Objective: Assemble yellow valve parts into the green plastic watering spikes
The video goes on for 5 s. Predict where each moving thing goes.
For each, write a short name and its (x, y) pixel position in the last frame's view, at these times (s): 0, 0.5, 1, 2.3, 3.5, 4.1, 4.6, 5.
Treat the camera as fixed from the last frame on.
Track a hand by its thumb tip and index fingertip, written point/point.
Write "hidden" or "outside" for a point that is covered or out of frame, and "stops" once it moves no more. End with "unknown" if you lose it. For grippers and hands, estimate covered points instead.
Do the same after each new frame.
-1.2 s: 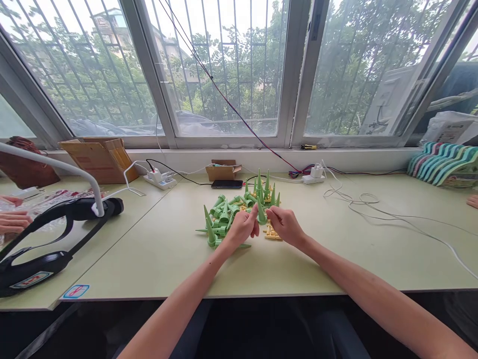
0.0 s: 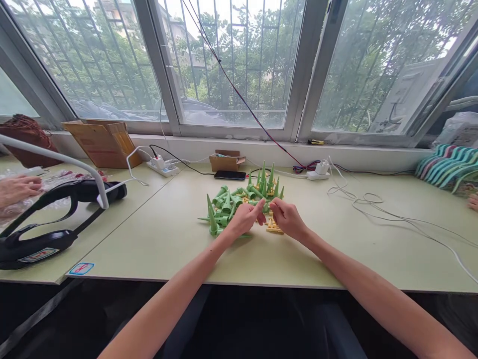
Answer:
left hand: (266, 200)/(266, 224) (267, 202)/(263, 220) (270, 209)/(261, 218) (267, 207)/(263, 202) (262, 196)/(260, 208) (266, 200)/(262, 209) (265, 201)/(264, 207) (266, 203)/(266, 205)

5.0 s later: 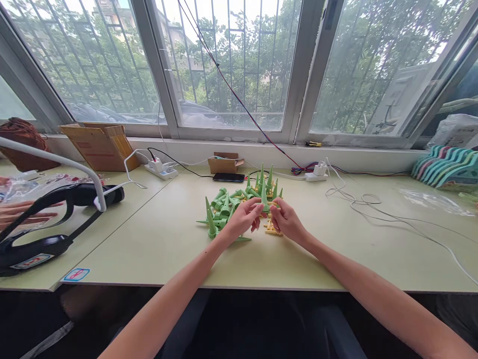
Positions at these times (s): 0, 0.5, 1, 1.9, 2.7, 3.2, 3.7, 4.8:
green plastic watering spike: (264, 200) (265, 201) (265, 201) (269, 209) (268, 211) (265, 208) (268, 215) (267, 206)
left hand: (265, 205)/(265, 207) (266, 206)/(267, 205) (266, 206)/(267, 205) (271, 217)/(271, 216) (269, 216)/(275, 209) (265, 213)/(264, 200) (267, 207)/(264, 205) (268, 213)/(266, 203)
right hand: (271, 206)/(274, 213) (271, 205)/(275, 212) (271, 205)/(276, 213) (273, 201)/(279, 224) (271, 202)/(277, 223) stops

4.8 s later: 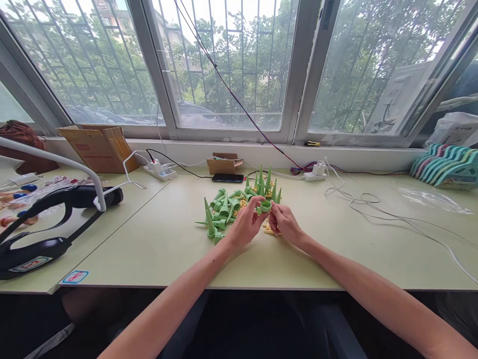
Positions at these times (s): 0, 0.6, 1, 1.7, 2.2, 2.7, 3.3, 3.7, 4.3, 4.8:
left hand: (267, 214)/(265, 203) (259, 201)/(261, 227) (263, 201)/(266, 225) (272, 215)/(265, 216) (271, 216)/(270, 219) (273, 217)/(263, 222) (269, 214)/(267, 223) (273, 217)/(264, 222) (270, 220)/(268, 224) (273, 219)/(271, 223)

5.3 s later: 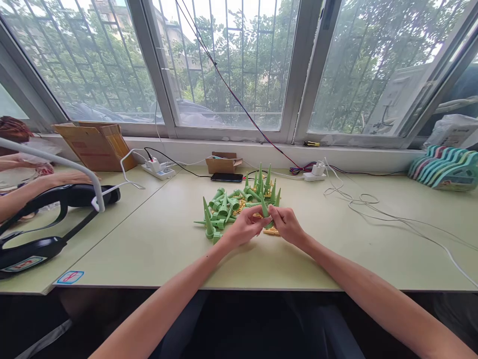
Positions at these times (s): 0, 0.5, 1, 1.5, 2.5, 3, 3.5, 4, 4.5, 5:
left hand: (275, 222)/(268, 223) (274, 221)/(267, 223) (270, 213)/(268, 219) (265, 205)/(263, 216) (266, 208)/(263, 221) (264, 204)/(263, 218) (267, 205)/(262, 215) (262, 210)/(256, 213) (256, 218)/(245, 217) (257, 217)/(250, 220)
right hand: (269, 207)/(277, 223) (269, 206)/(277, 224) (270, 206)/(275, 222) (263, 211)/(275, 222) (258, 216)/(269, 226) (257, 215)/(273, 227) (267, 205)/(276, 220) (273, 199)/(279, 217) (272, 199)/(280, 214) (267, 204)/(274, 216)

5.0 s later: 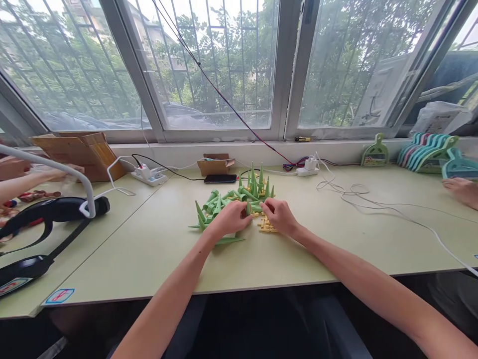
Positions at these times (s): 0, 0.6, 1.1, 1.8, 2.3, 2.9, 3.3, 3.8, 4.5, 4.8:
green plastic watering spike: (248, 210) (244, 210) (244, 211) (245, 210) (246, 212) (244, 224) stops
left hand: (252, 217)/(246, 220) (249, 214)/(244, 218) (250, 216)/(243, 219) (250, 215)/(242, 218) (252, 214)/(246, 217) (251, 199)/(243, 206) (252, 200)/(245, 207) (255, 201)/(250, 208) (257, 204)/(254, 210) (256, 204)/(255, 209)
right hand: (261, 203)/(269, 214) (259, 216)/(253, 217) (255, 217)/(252, 220) (255, 217)/(257, 224) (258, 218)/(260, 223) (258, 216)/(261, 221) (257, 218)/(261, 224) (258, 210)/(260, 215) stops

